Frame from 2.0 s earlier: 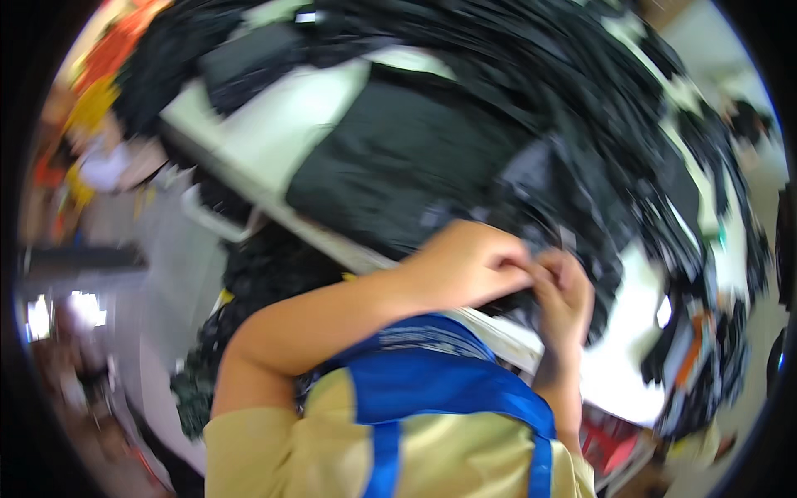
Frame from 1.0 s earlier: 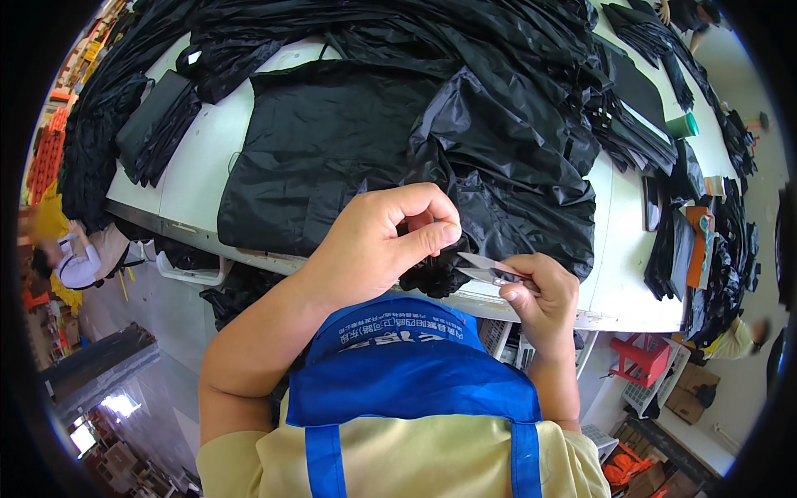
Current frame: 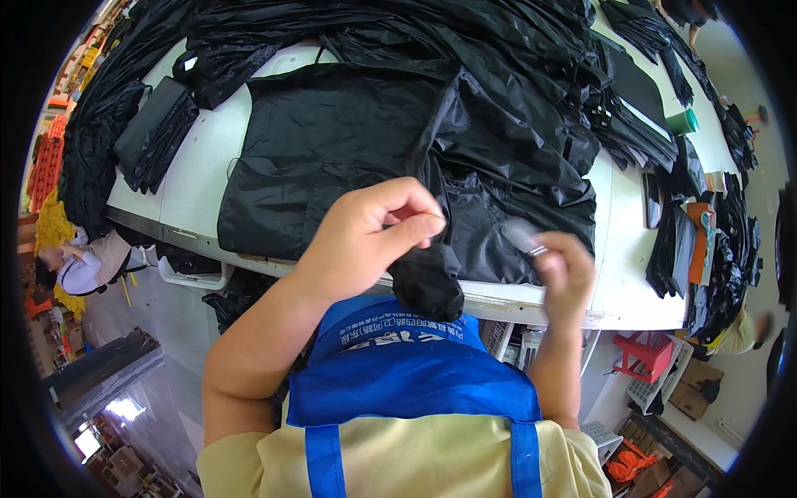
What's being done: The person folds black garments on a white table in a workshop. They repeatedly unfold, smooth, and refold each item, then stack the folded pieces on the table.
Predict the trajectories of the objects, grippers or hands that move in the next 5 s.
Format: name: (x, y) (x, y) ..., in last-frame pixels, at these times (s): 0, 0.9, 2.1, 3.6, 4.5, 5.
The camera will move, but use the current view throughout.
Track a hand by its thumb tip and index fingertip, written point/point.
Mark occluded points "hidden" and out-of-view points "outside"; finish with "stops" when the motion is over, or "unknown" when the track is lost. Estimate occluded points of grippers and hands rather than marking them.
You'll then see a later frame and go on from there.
black rain jacket: (408, 174) (425, 189) (421, 178) (389, 200) (386, 177) (398, 175)
metal thread snips: (527, 240) (611, 269) stops
left hand: (438, 227)/(433, 228) (424, 265)/(422, 252) (435, 294)/(445, 286) (245, 140)/(249, 133) (271, 91)/(275, 86) (309, 59)/(308, 53)
right hand: (534, 250)/(536, 240) (471, 309)/(491, 279) (469, 190)/(469, 205) (510, 227)/(505, 215) (529, 117)/(530, 124) (533, 121)/(535, 127)

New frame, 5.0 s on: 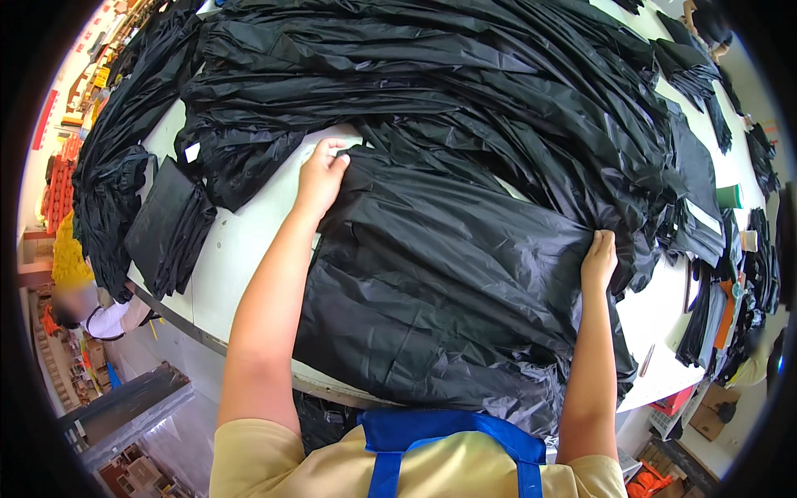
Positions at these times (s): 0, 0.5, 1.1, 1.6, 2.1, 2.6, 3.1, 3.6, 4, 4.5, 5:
black rain jacket: (455, 286) (445, 287) (456, 284) (461, 301) (459, 354) (470, 356) (475, 340) (475, 340) (472, 346) (528, 349) (543, 342)
left hand: (345, 156)/(342, 146) (357, 165)/(352, 155) (386, 178)/(380, 139) (362, 166)/(374, 152) (306, 353)/(308, 351) (352, 346)/(360, 321) (369, 358)/(370, 330) unknown
right hand: (599, 232)/(600, 235) (596, 232)/(597, 235) (596, 233)/(597, 234) (610, 268)/(615, 245) (517, 443)/(516, 440) (610, 391)/(615, 370) (521, 398)/(532, 371) (466, 408)/(484, 371) (418, 406)/(430, 368) (487, 342)/(477, 323) (530, 347)/(529, 334)

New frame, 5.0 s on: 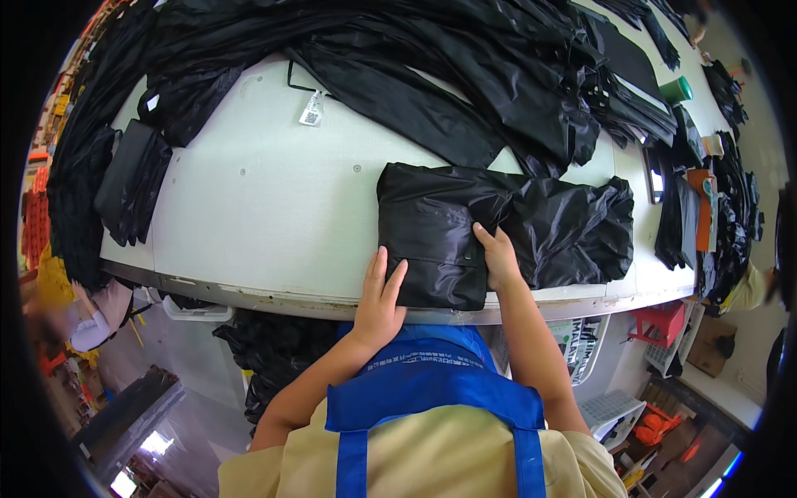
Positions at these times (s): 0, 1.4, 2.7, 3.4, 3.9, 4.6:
black rain jacket: (498, 234) (492, 243) (492, 243) (492, 243) (492, 243) (554, 242)
flat folded black garment: (676, 224) (676, 224) (669, 263) (559, 208) (448, 232) (445, 233)
left hand: (404, 295)/(408, 263) (461, 274)/(445, 225) (448, 261)/(439, 215) (451, 251)/(431, 218) (410, 252)/(392, 212) (474, 292)/(513, 272)
right hand: (475, 224)/(476, 218) (480, 230)/(474, 214) (673, 300)/(671, 297) (648, 276)/(642, 253) (508, 250)/(510, 225) (616, 236)/(612, 231)

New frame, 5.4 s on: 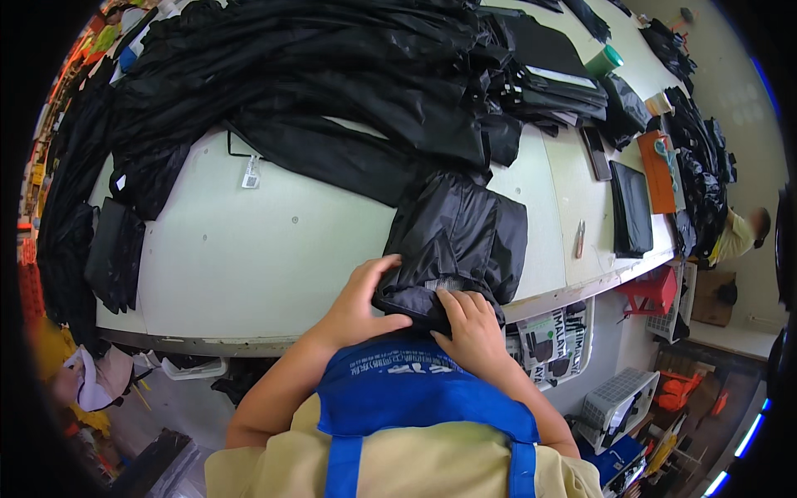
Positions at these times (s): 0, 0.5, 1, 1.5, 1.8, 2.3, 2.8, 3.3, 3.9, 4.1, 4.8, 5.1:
black rain jacket: (455, 247) (450, 255) (469, 250) (468, 247) (467, 247) (462, 237) (458, 248) (464, 243) (426, 280) stops
left hand: (402, 303)/(398, 265) (398, 316)/(391, 275) (411, 288)/(408, 281) (420, 279)/(413, 269) (403, 274)/(398, 269) (419, 270)/(419, 266) (418, 280)/(423, 261) (417, 280)/(425, 251) (389, 353)/(378, 339) (381, 418)/(367, 411) outside outside
right hand: (439, 332)/(445, 289) (474, 319)/(472, 314) (491, 312)/(494, 298) (521, 275)/(524, 262) (518, 277)/(529, 261) (469, 304)/(466, 258) (465, 324)/(469, 302) (458, 318)/(470, 308) (414, 319)/(426, 304) (336, 436)/(335, 427) outside outside

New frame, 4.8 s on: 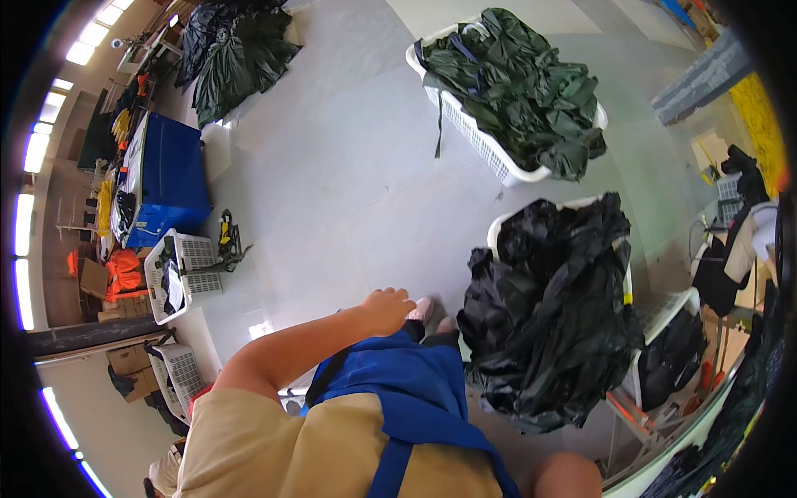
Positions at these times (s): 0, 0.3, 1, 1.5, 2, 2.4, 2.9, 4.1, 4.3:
left hand: (403, 323)/(413, 310) (449, 214)/(462, 201) (484, 72)/(486, 64) (481, 41)/(473, 37) (474, 92)/(483, 84) (476, 133)/(495, 134) (455, 369)/(465, 383) outside outside
right hand: outside/(690, 462) (660, 161)/(655, 150) (500, 98)/(516, 109) (499, 108)/(507, 115) (506, 112)/(513, 117) (450, 278)/(455, 285) (360, 408)/(362, 409) outside outside

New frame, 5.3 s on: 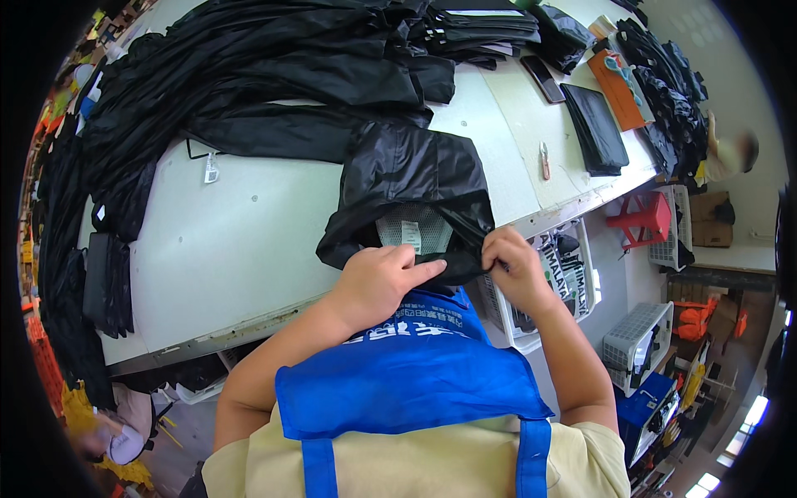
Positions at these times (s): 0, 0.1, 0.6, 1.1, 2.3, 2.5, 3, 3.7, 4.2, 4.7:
metal thread snips: (544, 161) (544, 161) (544, 161) (544, 161) (544, 161) (544, 161) (544, 161) (403, 220) (385, 225) (493, 152)
left hand: (411, 280)/(438, 268) (413, 286)/(435, 274) (343, 232)/(339, 231) (344, 229)/(342, 232) (338, 213)/(338, 219) (356, 219)/(342, 206) (382, 254)/(384, 247) (382, 267)/(388, 255) (383, 265)/(386, 257) (350, 268)/(339, 248)
right hand: (493, 268)/(488, 266) (479, 280)/(475, 278) (456, 285)/(459, 269) (376, 242)/(378, 245) (411, 259)/(421, 271) (412, 244)/(416, 258) (506, 152)/(508, 147) (424, 221)/(407, 200) (408, 232)/(394, 213) (485, 171)/(492, 151)

